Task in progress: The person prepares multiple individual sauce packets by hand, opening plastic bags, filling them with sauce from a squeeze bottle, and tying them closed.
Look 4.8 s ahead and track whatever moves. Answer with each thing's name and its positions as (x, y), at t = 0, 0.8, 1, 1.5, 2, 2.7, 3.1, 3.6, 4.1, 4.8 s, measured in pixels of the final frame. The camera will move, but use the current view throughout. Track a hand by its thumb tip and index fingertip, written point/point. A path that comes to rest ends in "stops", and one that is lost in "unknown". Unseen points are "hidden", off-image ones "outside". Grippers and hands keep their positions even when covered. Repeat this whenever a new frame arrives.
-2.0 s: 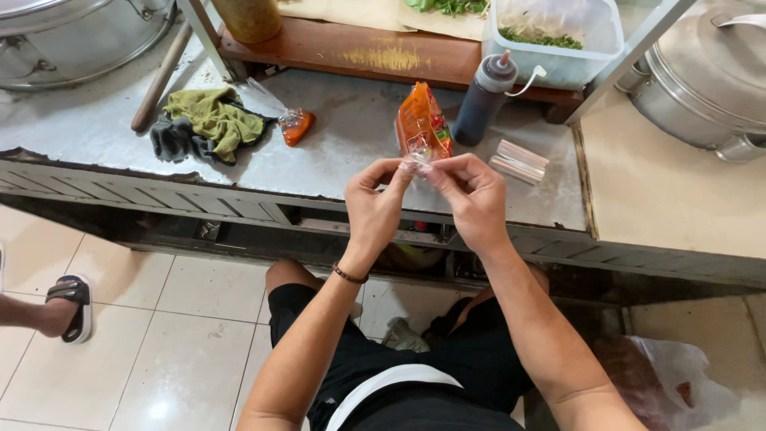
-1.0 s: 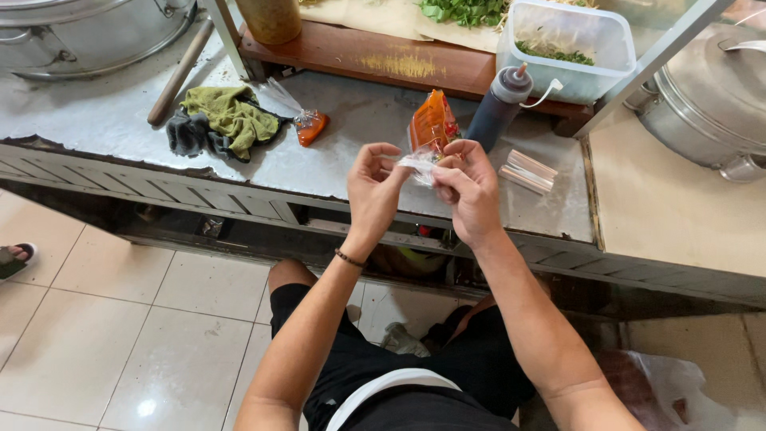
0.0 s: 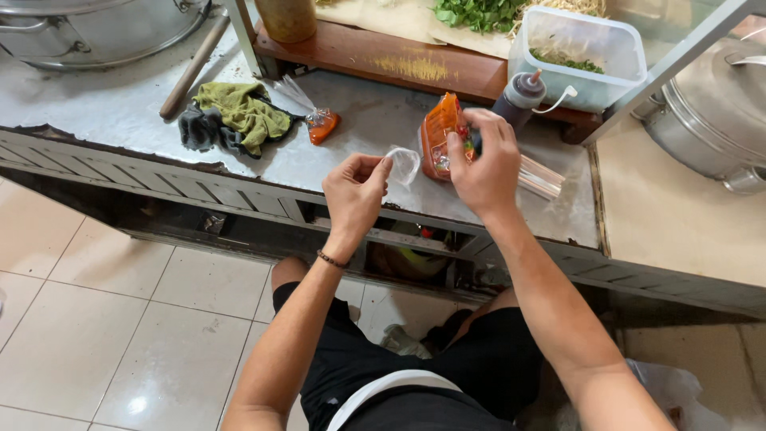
small clear plastic sauce bag: (401, 166) (386, 161) (391, 163) (389, 167) (389, 167) (383, 168) (387, 167) (449, 173) stops
orange chili sauce pouch: (443, 136) (423, 132) (416, 131) (416, 129) (416, 129) (390, 102) (402, 102) stops
dark sauce squeeze bottle: (517, 102) (517, 102) (517, 102) (517, 102) (517, 102) (517, 102) (517, 102) (514, 112) (523, 135) (511, 114)
left hand: (388, 157)/(388, 158) (375, 152)/(374, 154) (381, 152)/(381, 155) (383, 155)/(384, 160) (383, 155)/(385, 160) (373, 152)/(376, 167) (379, 159)/(381, 165) (438, 159)/(438, 163) (443, 157)/(442, 169) (435, 159)/(435, 169)
right hand: (446, 137)/(456, 119) (425, 148)/(420, 116) (428, 139)/(418, 125) (414, 133)/(410, 127) (413, 135)/(411, 128) (387, 106)/(387, 81) (402, 108)/(420, 92) (492, 119)/(530, 100) (514, 132)/(493, 126) (484, 138)/(504, 95)

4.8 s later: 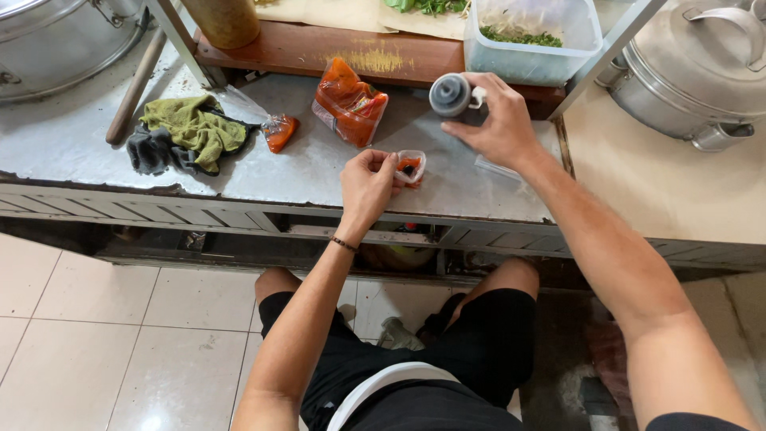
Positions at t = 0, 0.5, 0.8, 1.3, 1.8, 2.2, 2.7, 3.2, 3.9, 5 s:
small clear plastic sauce bag: (409, 169) (409, 170) (409, 164) (416, 158) (424, 150) (435, 137) (436, 163) (414, 138) (423, 157) (421, 153)
left hand: (395, 154)/(397, 164) (396, 162)/(395, 166) (400, 155)/(395, 161) (413, 139)/(407, 131) (422, 112)/(414, 119) (446, 139)/(450, 154) (431, 140)/(442, 172) (404, 134)/(418, 143) (415, 134)/(425, 136) (411, 132)/(424, 135)
right hand: (442, 127)/(455, 81) (445, 154)/(451, 142) (420, 146)/(429, 123) (431, 129)/(439, 108) (431, 108)/(437, 92) (445, 93)/(439, 79) (463, 95)/(461, 105) (410, 169)/(411, 165) (432, 160)/(441, 142) (410, 176)/(448, 143)

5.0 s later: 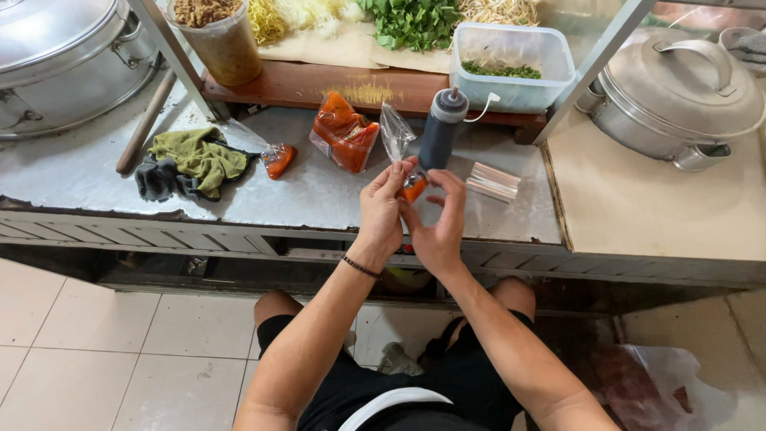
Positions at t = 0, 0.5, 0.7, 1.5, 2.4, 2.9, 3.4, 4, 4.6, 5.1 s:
small clear plastic sauce bag: (409, 178) (394, 202) (401, 198) (414, 174) (411, 202) (405, 188) (404, 191) (405, 179) (360, 187) (283, 157)
left hand: (400, 160)/(412, 162) (407, 190)/(403, 205) (401, 193)/(398, 195) (407, 154)/(401, 156) (416, 183)/(412, 184) (404, 180)/(408, 177) (401, 189)/(402, 184) (403, 182)/(404, 176) (356, 178)/(354, 174) (289, 155)/(273, 150)
right hand: (400, 200)/(434, 169) (422, 191)/(399, 174) (416, 201)/(424, 199) (402, 190)/(404, 190) (416, 179)/(411, 171) (417, 178)/(416, 183) (407, 174)/(406, 180) (402, 169)/(405, 167) (354, 176)/(358, 162) (394, 184)/(396, 178)

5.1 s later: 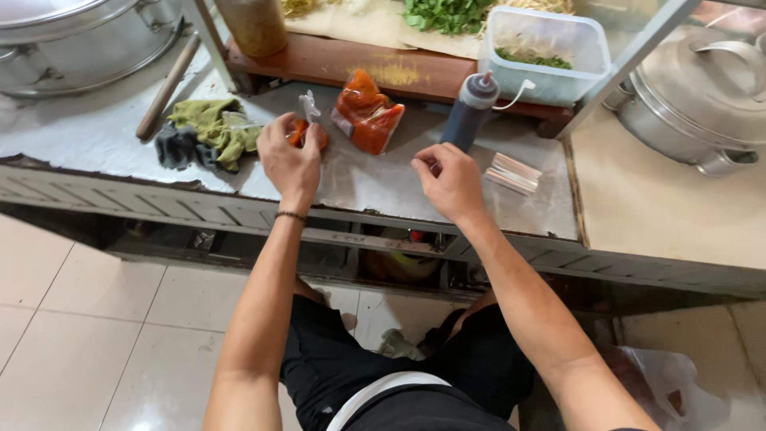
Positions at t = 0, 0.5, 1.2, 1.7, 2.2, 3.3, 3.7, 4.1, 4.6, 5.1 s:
small clear plastic sauce bag: hidden hidden (554, 164) (552, 152) (476, 172) (436, 173) (435, 174) (423, 176) (423, 162) (421, 170)
stack of empty clear plastic bags: (512, 175) (513, 169) (522, 173) (508, 153) stops
left hand: (314, 127)/(299, 120) (447, 183)/(451, 164) (512, 169)/(510, 166) (546, 165)/(529, 124) (473, 160)/(469, 163) (444, 165)/(435, 167) (420, 164)/(416, 165) (413, 172)/(411, 165) (425, 176)/(414, 160) (406, 173)/(406, 167)
right hand: (419, 164)/(421, 158) (516, 174)/(521, 173) (570, 145)/(570, 151) (574, 144)/(560, 165) (505, 157)/(475, 163) (447, 169)/(447, 166) (451, 158)/(447, 162) (423, 178)/(434, 164) (431, 169)/(443, 157) (431, 172)/(440, 165)

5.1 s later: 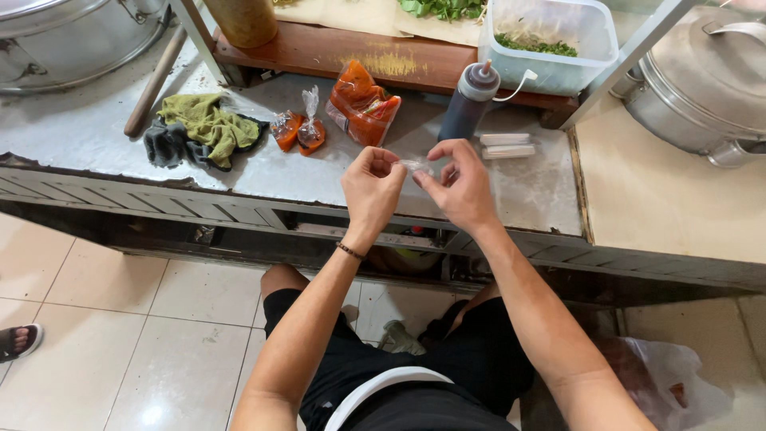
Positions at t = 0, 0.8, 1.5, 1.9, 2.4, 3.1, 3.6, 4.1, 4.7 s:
orange chili sauce pouch: (361, 104) (361, 104) (390, 145) (379, 160) (377, 137) (372, 138) (372, 148) (360, 117) (365, 115)
small clear plastic sauce bag: (413, 166) (358, 163) (323, 166) (336, 176) (350, 172) (346, 173) (346, 174) (343, 172) (351, 174)
left hand: (397, 169)/(397, 164) (347, 160)/(348, 157) (308, 160)/(309, 158) (317, 163)/(318, 162) (339, 160)/(340, 159) (335, 164)/(337, 160) (331, 164)/(334, 163) (327, 164)/(331, 165) (343, 167)/(346, 166)
right hand: (424, 168)/(433, 161) (380, 116)/(390, 100) (405, 168)/(413, 124) (368, 188)/(371, 137) (394, 154)/(377, 128) (381, 137)/(371, 132) (379, 158)/(367, 140) (357, 112)/(362, 101) (439, 113)/(491, 89)

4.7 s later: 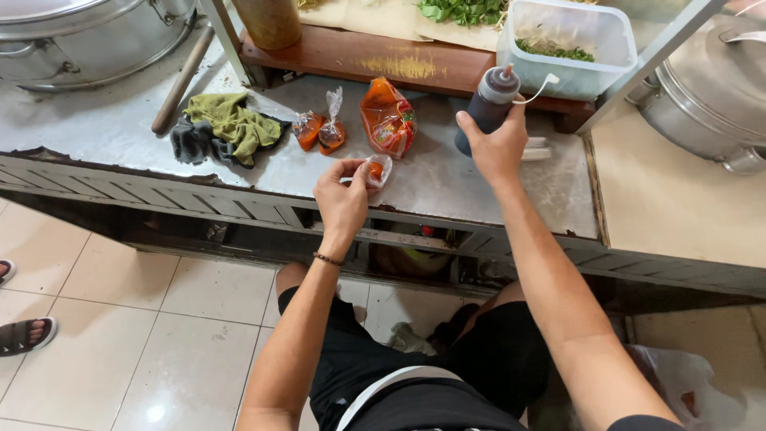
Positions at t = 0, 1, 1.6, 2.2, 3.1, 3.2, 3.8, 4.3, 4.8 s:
dark sauce squeeze bottle: (487, 109) (503, 142) (494, 133) (499, 118) stops
small clear plastic sauce bag: (376, 172) (441, 178) (443, 178) (439, 180) (451, 178) (453, 170) (472, 160) (472, 189) (480, 194)
left hand: (368, 166)/(370, 165) (442, 165)/(442, 168) (435, 165)/(435, 167) (429, 165)/(426, 166) (459, 156)/(446, 160) (458, 148)/(450, 151) (484, 164)/(483, 182) (482, 174)/(483, 205) (482, 170)/(481, 198)
right hand: (462, 115)/(515, 92) (509, 151)/(481, 132) (482, 158)/(485, 115) (473, 155)/(494, 148) (471, 151)/(478, 132) (474, 144)/(481, 124) (491, 125)/(496, 109) (488, 143)/(499, 125) (512, 112)/(512, 149)

